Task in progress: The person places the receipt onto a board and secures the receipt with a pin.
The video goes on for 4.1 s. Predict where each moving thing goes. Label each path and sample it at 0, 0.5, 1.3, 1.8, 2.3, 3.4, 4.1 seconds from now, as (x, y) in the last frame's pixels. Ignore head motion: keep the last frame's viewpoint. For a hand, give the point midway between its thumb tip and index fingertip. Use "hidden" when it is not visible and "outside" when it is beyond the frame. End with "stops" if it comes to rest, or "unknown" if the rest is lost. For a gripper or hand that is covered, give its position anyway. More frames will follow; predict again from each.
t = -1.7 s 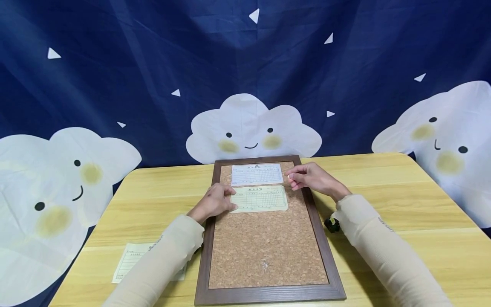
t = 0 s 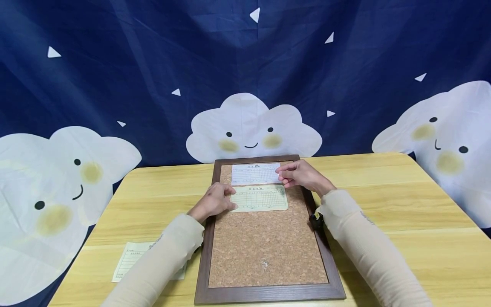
small metal push pin: (278, 175) (274, 175) (268, 176) (264, 177) (262, 179) (258, 184) (257, 186)
right hand: (277, 174) (274, 174) (267, 174) (263, 176) (260, 177) (257, 184) (257, 186)

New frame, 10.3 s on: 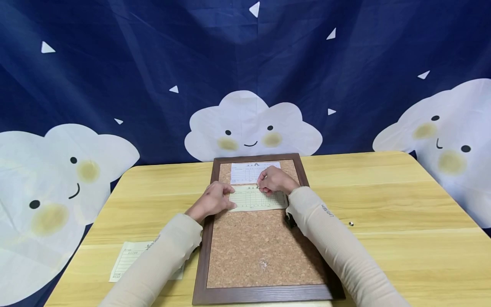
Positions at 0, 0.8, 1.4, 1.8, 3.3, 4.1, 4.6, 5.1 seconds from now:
left hand: (233, 200) (233, 200) (233, 200) (234, 200) (233, 200) (232, 199) (227, 197) (221, 199)
right hand: (257, 187) (257, 187) (257, 187) (257, 187) (259, 187) (265, 186) (272, 191) (280, 195)

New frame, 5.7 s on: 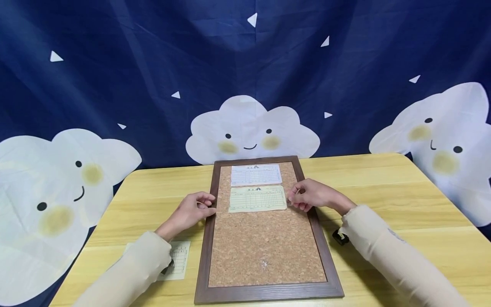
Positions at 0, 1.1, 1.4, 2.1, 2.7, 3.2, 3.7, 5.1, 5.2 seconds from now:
left hand: (213, 206) (199, 214) (194, 217) (178, 226) (164, 229) (151, 230) (139, 236) (128, 248) (127, 247)
right hand: (290, 201) (304, 213) (306, 219) (314, 226) stops

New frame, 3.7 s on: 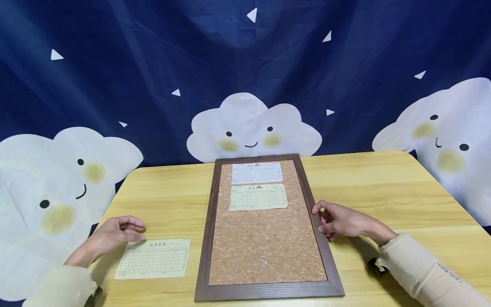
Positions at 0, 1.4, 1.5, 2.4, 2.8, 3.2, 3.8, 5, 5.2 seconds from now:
pale yellow paper receipt: (154, 259) (156, 259) (155, 259) (156, 238) (160, 231) (163, 229) (167, 223) (186, 216) (189, 215)
left hand: (140, 234) (130, 245) (129, 245) (126, 228) (129, 220) (130, 218) (134, 213) (153, 208) (156, 207)

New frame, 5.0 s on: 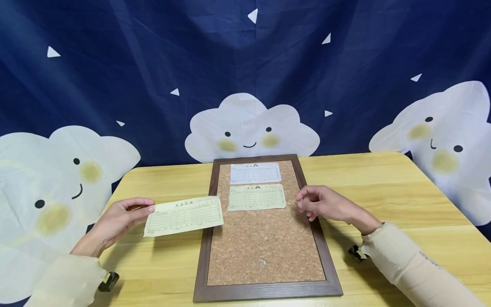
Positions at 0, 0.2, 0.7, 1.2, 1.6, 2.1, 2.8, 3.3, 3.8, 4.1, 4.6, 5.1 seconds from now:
pale yellow paper receipt: (185, 216) (188, 215) (196, 212) (207, 211) (213, 211) (222, 212) (237, 213) (244, 213) (249, 213) (251, 213) (253, 212) (255, 213)
left hand: (152, 208) (154, 207) (161, 204) (174, 202) (180, 201) (189, 202) (203, 202) (210, 201) (215, 201) (216, 199) (221, 199) (222, 200)
right hand: (298, 206) (296, 207) (293, 207) (291, 206) (287, 206) (284, 207) (277, 207) (278, 206) (280, 206) (283, 206) (286, 208) (288, 209)

